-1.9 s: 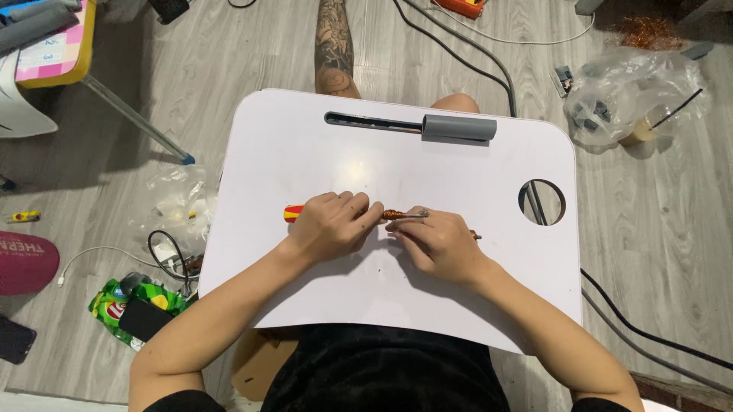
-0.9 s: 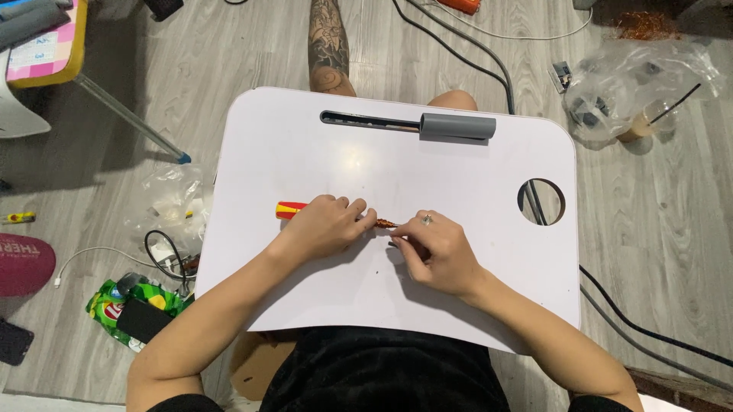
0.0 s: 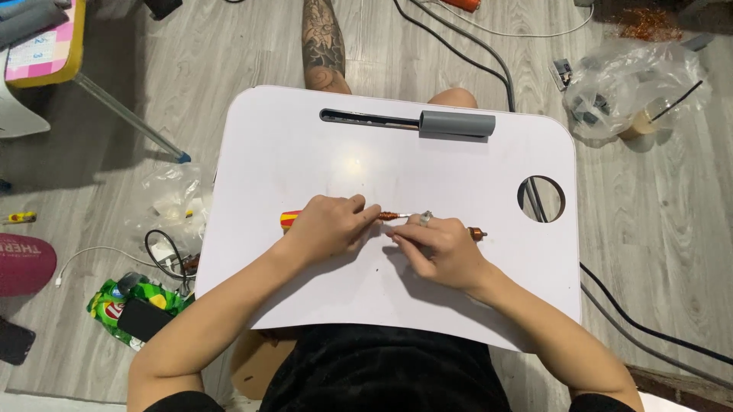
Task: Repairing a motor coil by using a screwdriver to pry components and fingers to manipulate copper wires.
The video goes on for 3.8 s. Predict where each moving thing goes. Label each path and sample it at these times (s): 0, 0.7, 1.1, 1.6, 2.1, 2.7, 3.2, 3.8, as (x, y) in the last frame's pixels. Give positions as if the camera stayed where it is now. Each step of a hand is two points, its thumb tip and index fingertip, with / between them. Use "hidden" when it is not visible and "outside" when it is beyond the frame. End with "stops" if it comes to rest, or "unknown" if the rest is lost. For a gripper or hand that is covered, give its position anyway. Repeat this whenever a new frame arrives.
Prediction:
copper-wound motor armature: (444, 232) (436, 215) (431, 230) (436, 247) (442, 228) (433, 229) (427, 240) (447, 233)
left hand: (367, 219)/(373, 210) (379, 232)/(380, 225) (379, 206)/(379, 200) (379, 206)/(376, 199) (370, 236)/(377, 226) (382, 224)/(386, 211) (374, 202)/(378, 187) (373, 240)/(376, 223)
right hand: (396, 237)/(390, 236) (397, 222)/(389, 226) (389, 243)/(387, 240) (393, 242)/(386, 242) (397, 225)/(393, 226) (387, 235)/(389, 233) (387, 239)/(385, 238) (399, 215)/(393, 219)

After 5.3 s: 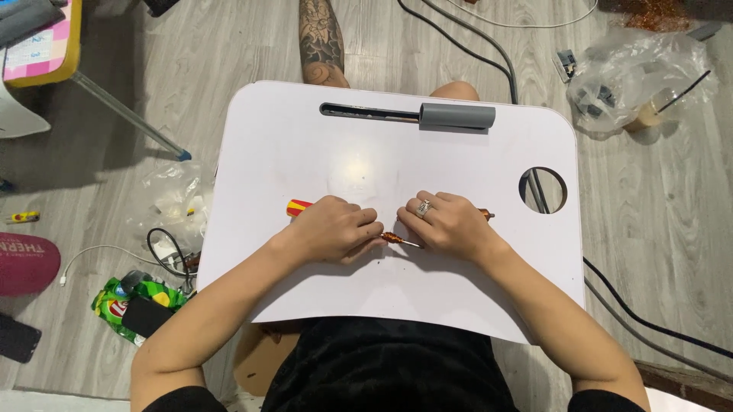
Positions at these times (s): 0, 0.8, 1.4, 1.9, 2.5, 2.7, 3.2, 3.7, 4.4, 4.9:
red and yellow screwdriver wound with copper wire: (350, 227) (343, 202) (344, 211) (341, 211) (342, 204) (349, 212) (342, 201) (333, 190) (342, 211) (347, 211)
copper-wound motor armature: (451, 219) (420, 229) (422, 238) (425, 227) (420, 235) (420, 234) (421, 240) (410, 218) (416, 283) (478, 308)
left hand: (381, 238)/(375, 228) (375, 199)/(374, 187) (375, 211)/(373, 200) (374, 212)/(372, 199) (373, 200)/(372, 183) (380, 210)/(381, 190) (374, 196)/(373, 176) (366, 182)/(364, 167) (372, 214)/(378, 199) (382, 216)/(378, 200)
right hand: (404, 211)/(409, 218) (388, 224)/(385, 221) (389, 241)/(392, 235) (393, 235)/(393, 233) (385, 241)/(384, 223) (388, 233)/(387, 234) (394, 228)/(387, 222) (392, 235)/(387, 229) (406, 217)/(400, 216) (398, 194)/(397, 192)

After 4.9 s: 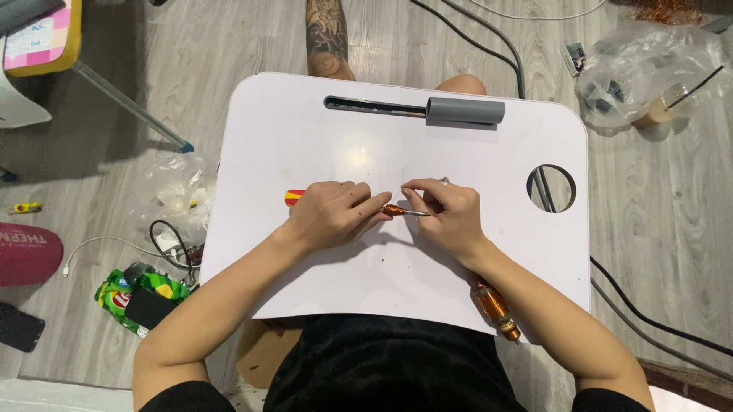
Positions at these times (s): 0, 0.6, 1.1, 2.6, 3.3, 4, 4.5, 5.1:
red and yellow screwdriver wound with copper wire: (354, 206) (350, 206) (358, 197) (334, 190) (362, 209) (362, 219) (345, 185) (359, 217)
left hand: (389, 212)/(386, 195) (383, 213)/(383, 200) (384, 196)/(380, 193) (366, 182)/(363, 175) (388, 210)/(389, 204) (391, 229)/(394, 220) (377, 180)/(374, 173) (385, 218)/(377, 220)
right hand: (406, 189)/(405, 187) (408, 194)/(405, 197) (401, 203)/(395, 203) (402, 211)/(393, 212) (401, 220)/(393, 219) (415, 203)/(401, 204) (402, 210)/(387, 205) (406, 212)/(390, 216)

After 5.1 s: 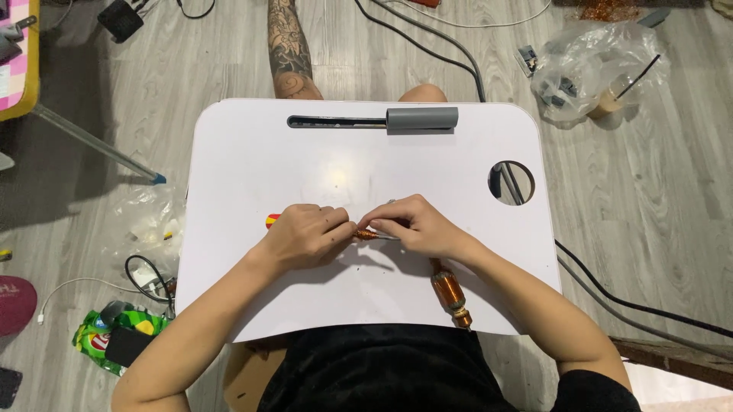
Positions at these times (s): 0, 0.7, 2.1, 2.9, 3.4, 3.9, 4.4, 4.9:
red and yellow screwdriver wound with copper wire: (329, 230) (327, 215) (335, 219) (320, 203) (327, 221) (323, 205) (314, 204) (320, 221)
copper-wound motor armature: (449, 291) (441, 284) (424, 233) (425, 236) (424, 237) (420, 239) (419, 240) (417, 221)
left hand: (354, 228)/(346, 231) (353, 207)/(357, 199) (362, 216)/(366, 207) (342, 204)/(358, 192) (362, 224)/(352, 221) (358, 195)/(350, 191) (345, 192)/(345, 177) (357, 217)/(364, 202)
right hand: (372, 220)/(358, 225) (369, 220)/(361, 220) (374, 215)/(375, 217) (374, 217)/(374, 218) (374, 213)/(370, 217) (372, 213)/(366, 210) (380, 209)/(374, 207) (380, 209)/(375, 213)

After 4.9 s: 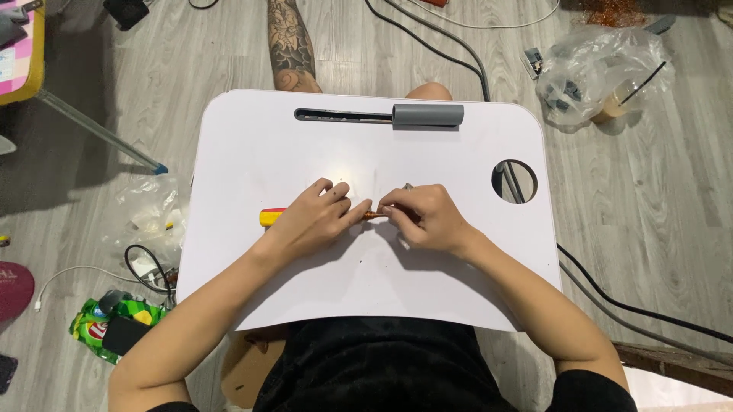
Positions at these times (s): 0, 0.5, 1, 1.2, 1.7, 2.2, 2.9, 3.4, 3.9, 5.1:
red and yellow screwdriver wound with copper wire: (324, 215) (339, 222) (321, 222) (332, 231) (317, 202) (312, 226) (337, 227) (319, 210) (324, 236) (318, 216)
copper-wound motor armature: (421, 219) (430, 221) (438, 223) (441, 224) (430, 235) (429, 231) (408, 227) (393, 225) (410, 207) (407, 204)
left hand: (360, 213)/(368, 199) (368, 217)/(368, 205) (351, 223)/(367, 204) (368, 239)/(366, 228) (352, 188)/(350, 182) (330, 236)/(340, 221) (364, 237)/(350, 230) (357, 200)/(348, 192) (363, 247)/(356, 235) (358, 210)/(354, 185)
right hand: (385, 205)/(379, 209) (379, 217)/(373, 217) (384, 217)/(382, 220) (380, 218)/(378, 220) (371, 220)/(358, 211) (372, 226)/(367, 228) (375, 235)/(365, 237) (371, 230)/(363, 228) (376, 225)/(375, 230) (372, 227)/(365, 218)

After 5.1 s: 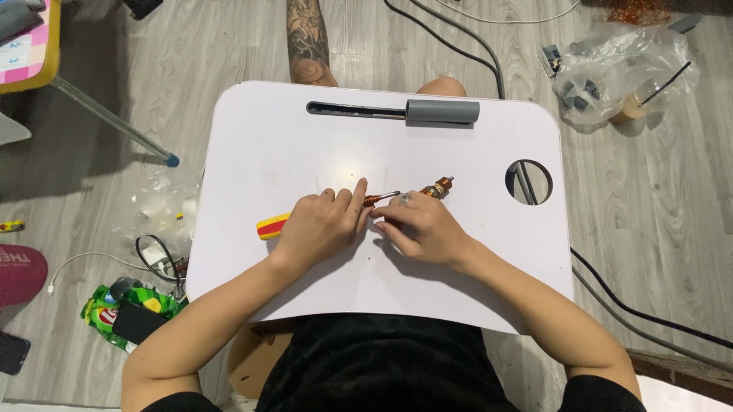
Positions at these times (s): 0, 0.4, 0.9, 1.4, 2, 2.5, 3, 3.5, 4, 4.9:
red and yellow screwdriver wound with copper wire: (326, 212) (326, 212) (321, 210) (324, 212) (338, 227) (332, 199) (335, 205) (347, 229) (337, 209) (327, 205)
copper-wound motor armature: (418, 201) (421, 201) (420, 205) (411, 197) (405, 204) (407, 206) (386, 209) (396, 217) (382, 233) (428, 280)
left hand: (368, 206)/(364, 181) (365, 202)/(349, 183) (367, 203)/(335, 209) (371, 210)/(340, 212) (373, 250)/(355, 230) (365, 194)/(348, 194) (364, 209)/(356, 196) (383, 250)/(360, 231) (372, 207)/(352, 203) (363, 201)/(345, 201)
right hand: (381, 224)/(375, 214) (383, 214)/(374, 210) (381, 216)/(372, 207) (386, 218)/(381, 216) (386, 222)/(377, 222) (381, 222)/(378, 220) (391, 224)/(383, 223) (387, 214)/(377, 215) (383, 231)/(379, 232) (378, 230)/(372, 232)

